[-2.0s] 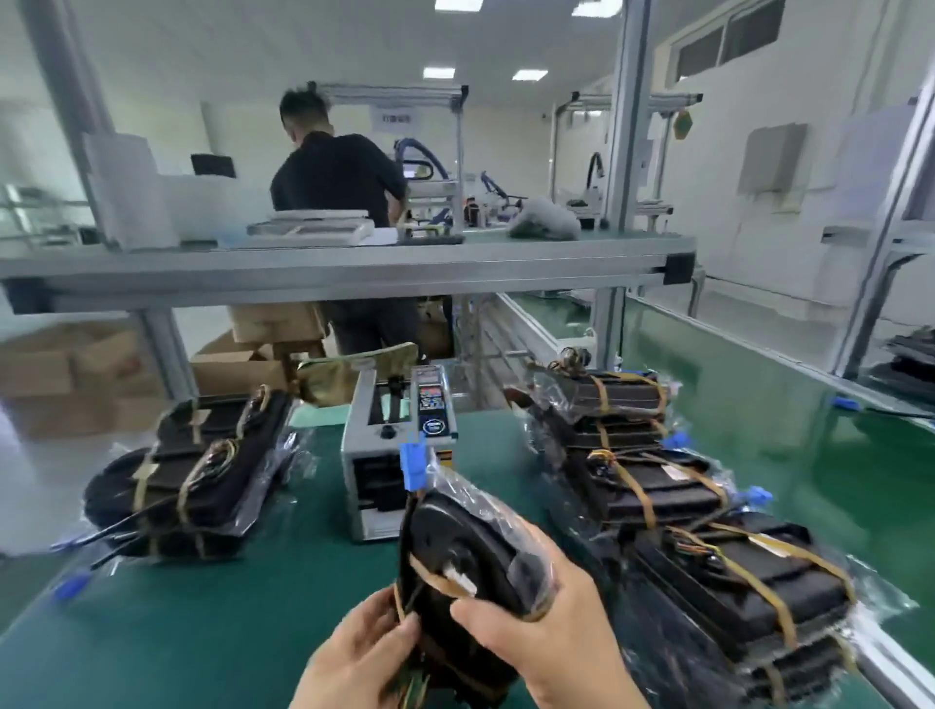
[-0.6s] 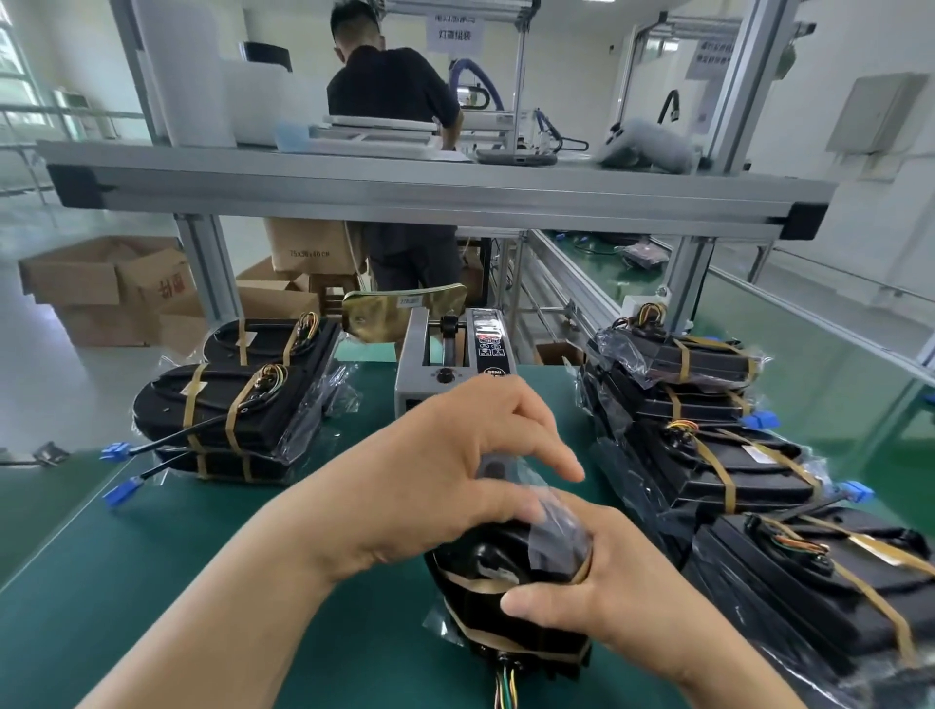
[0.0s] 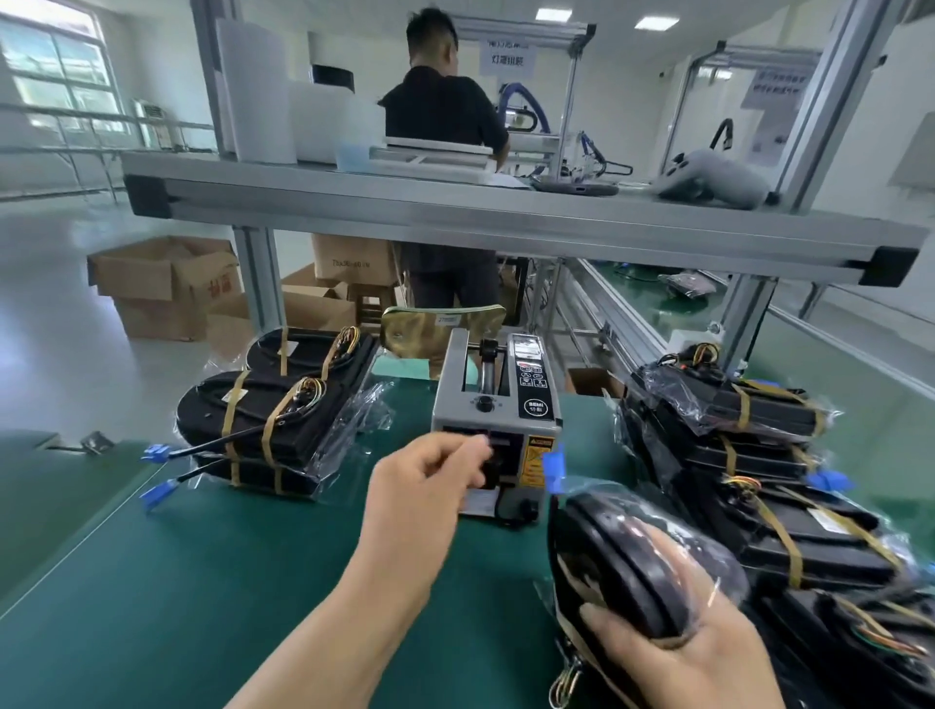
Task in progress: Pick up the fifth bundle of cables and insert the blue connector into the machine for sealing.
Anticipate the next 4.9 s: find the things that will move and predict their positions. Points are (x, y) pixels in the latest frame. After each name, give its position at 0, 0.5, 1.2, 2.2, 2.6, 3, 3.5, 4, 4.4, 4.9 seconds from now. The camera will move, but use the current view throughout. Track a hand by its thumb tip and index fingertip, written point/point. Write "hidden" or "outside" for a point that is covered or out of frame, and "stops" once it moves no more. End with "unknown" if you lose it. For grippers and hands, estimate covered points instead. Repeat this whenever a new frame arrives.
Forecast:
black lamp unit with blue connector, rubber bands and plastic wrap: (625, 592) (621, 584) (615, 580) (618, 585) (616, 584) (610, 579) (618, 583) (568, 605) (509, 587) (519, 597)
left hand: (479, 442)/(492, 454) (470, 452)/(474, 462) (503, 457)/(486, 476) (600, 515)/(590, 536) (594, 521)/(571, 485) (580, 497)/(569, 529) (605, 531)/(582, 512) (543, 559)/(539, 522) (536, 588)/(517, 500) (533, 598)/(567, 587)
right hand: (567, 642)/(607, 530) (565, 629)/(608, 531) (559, 637)/(597, 536) (560, 624)/(594, 521) (555, 629)/(599, 520) (568, 638)/(597, 524) (568, 638)/(610, 524) (578, 650)/(558, 545) (598, 581)/(607, 517) (594, 539)/(561, 542)

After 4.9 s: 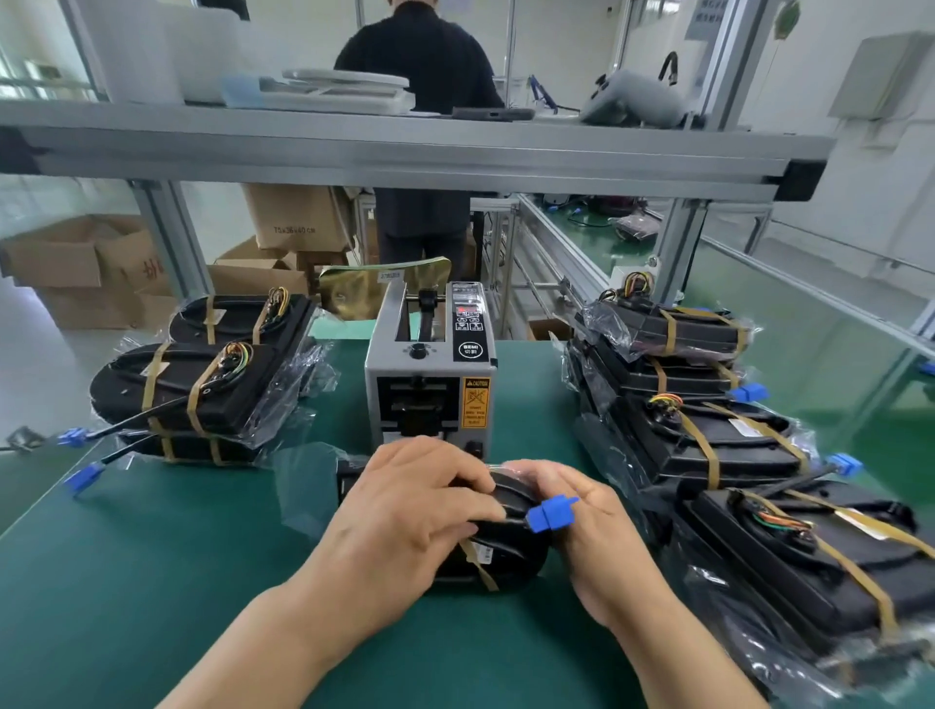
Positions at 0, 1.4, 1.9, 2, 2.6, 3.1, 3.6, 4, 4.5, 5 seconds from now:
black lamp unit with blue connector, rubber bands and plastic wrap: (456, 529) hidden hidden hidden (511, 510) (509, 512) (517, 525) stops

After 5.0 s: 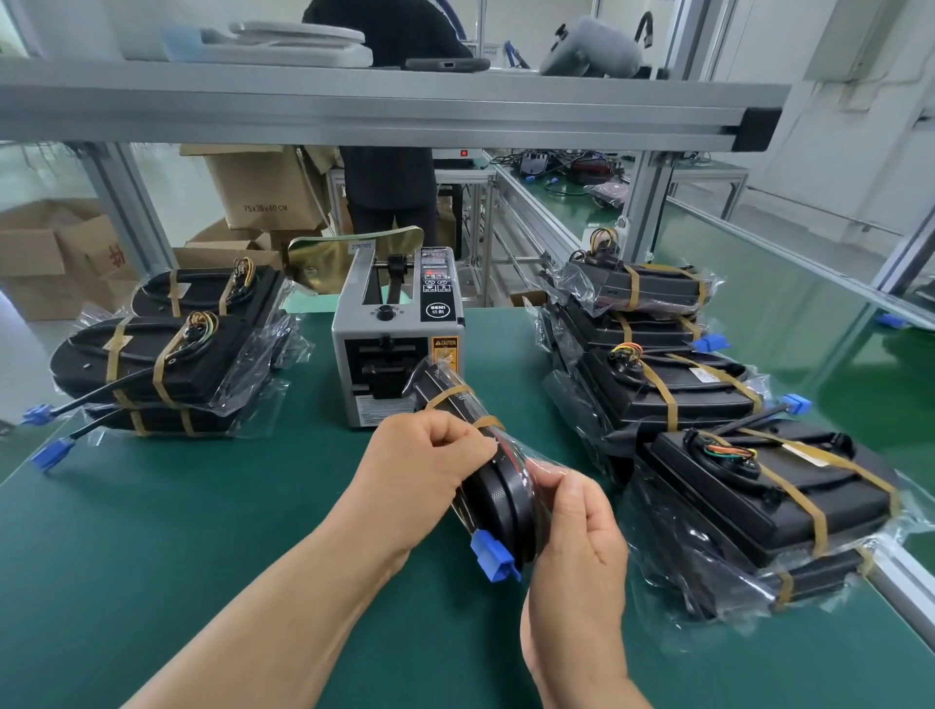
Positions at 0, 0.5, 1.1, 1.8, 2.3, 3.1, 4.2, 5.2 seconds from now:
black lamp unit with blue connector, rubber bands and plastic wrap: (485, 468) (485, 470) (477, 469) (484, 469) (469, 474) (450, 486) (481, 473) (482, 469)
left hand: (491, 443)/(486, 469) (498, 444)/(493, 450) (489, 423)/(472, 429) (487, 461)/(468, 435) (415, 371)/(410, 387) (405, 370)/(398, 373) (395, 362)/(391, 365) (435, 371)/(435, 387)
right hand: (564, 474)/(523, 467) (565, 476)/(522, 468) (565, 479)/(522, 473) (488, 411)/(501, 371) (412, 420)/(437, 422) (388, 431)/(417, 426) (434, 408)/(450, 390) (436, 412)/(441, 395)

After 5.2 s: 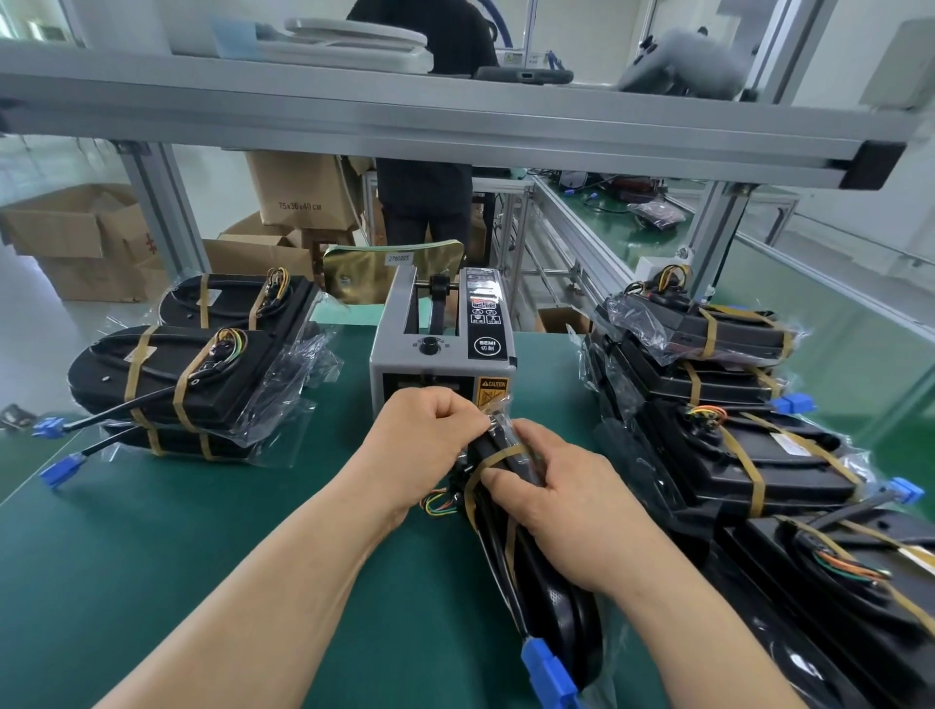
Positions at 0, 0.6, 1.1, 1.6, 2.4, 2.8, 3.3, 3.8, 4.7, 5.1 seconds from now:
black lamp unit with blue connector, rubber bands and plastic wrap: (533, 544) (534, 547) (537, 543) (540, 543) (534, 520) (536, 535) (552, 552) (553, 568) stops
left hand: (482, 418)/(484, 438) (500, 420)/(492, 427) (500, 404)/(490, 430) (503, 429)/(502, 419) (424, 408)/(428, 418) (426, 401)/(431, 404) (487, 440)/(478, 462) (543, 483)/(525, 501) (531, 473)/(526, 493) (533, 478)/(521, 497)
right hand: (485, 471)/(489, 448) (483, 470)/(489, 442) (483, 470)/(490, 444) (477, 466)/(495, 432) (478, 562)/(521, 437) (485, 628)/(533, 480) (504, 659)/(535, 487) (659, 492)/(593, 457) (654, 504)/(592, 466) (646, 486)/(583, 461)

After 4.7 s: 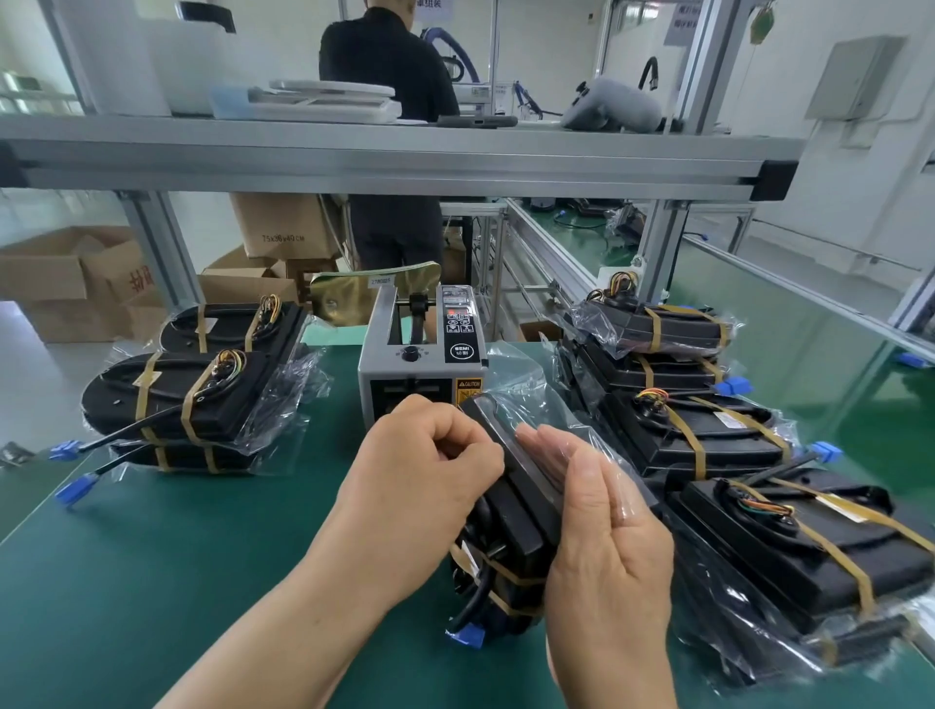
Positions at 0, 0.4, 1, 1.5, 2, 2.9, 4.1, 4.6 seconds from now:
black lamp unit with blue connector, rubber bands and plastic wrap: (511, 512) (508, 513) (501, 514) (507, 514) (548, 512) (501, 535) (496, 527) (492, 539)
left hand: (495, 445)/(492, 460) (498, 449)/(488, 463) (509, 429)/(465, 430) (521, 475)/(466, 426) (510, 588)/(511, 451) (457, 511)/(516, 457) (422, 402)/(411, 408) (523, 522)/(511, 537)
right hand: (586, 453)/(537, 428) (579, 440)/(530, 425) (569, 448)/(520, 430) (596, 458)/(547, 441) (649, 474)/(602, 456) (601, 530)/(573, 505) (488, 606)/(520, 533) (490, 604)/(524, 530)

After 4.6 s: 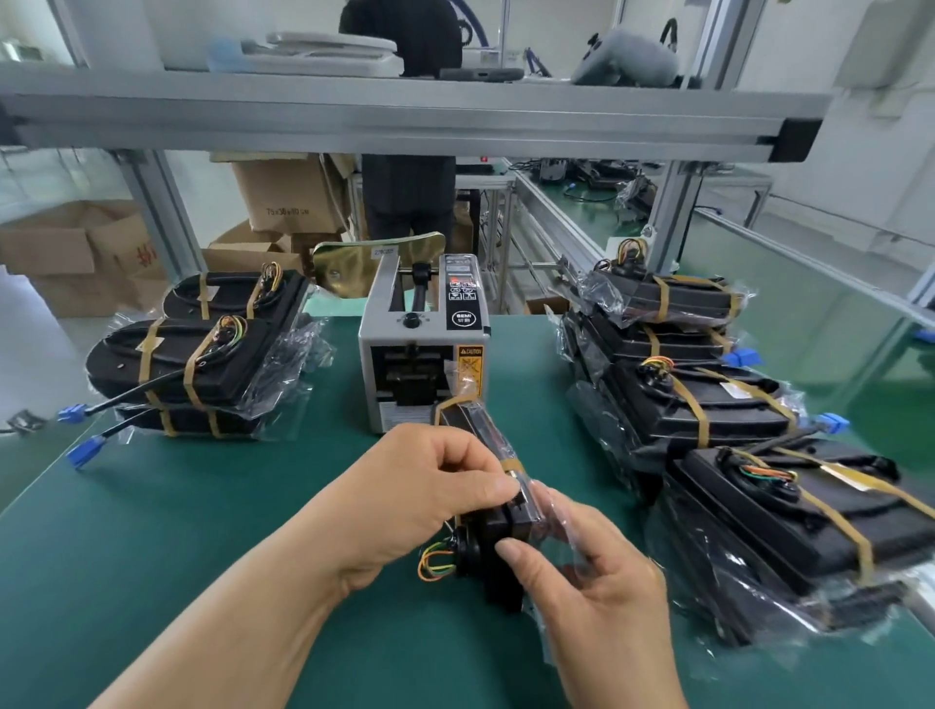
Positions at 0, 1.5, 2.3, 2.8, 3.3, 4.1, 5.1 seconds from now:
left hand: (521, 484)/(508, 497) (530, 496)/(490, 483) (499, 503)/(478, 478) (490, 502)/(476, 476) (454, 415)/(442, 432) (421, 373)/(423, 371) (463, 404)/(453, 420)
right hand: (487, 562)/(521, 491) (494, 559)/(517, 497) (442, 407)/(470, 400) (443, 407)/(472, 407) (489, 385)/(506, 406) (485, 391)/(502, 415) (478, 391)/(495, 417)

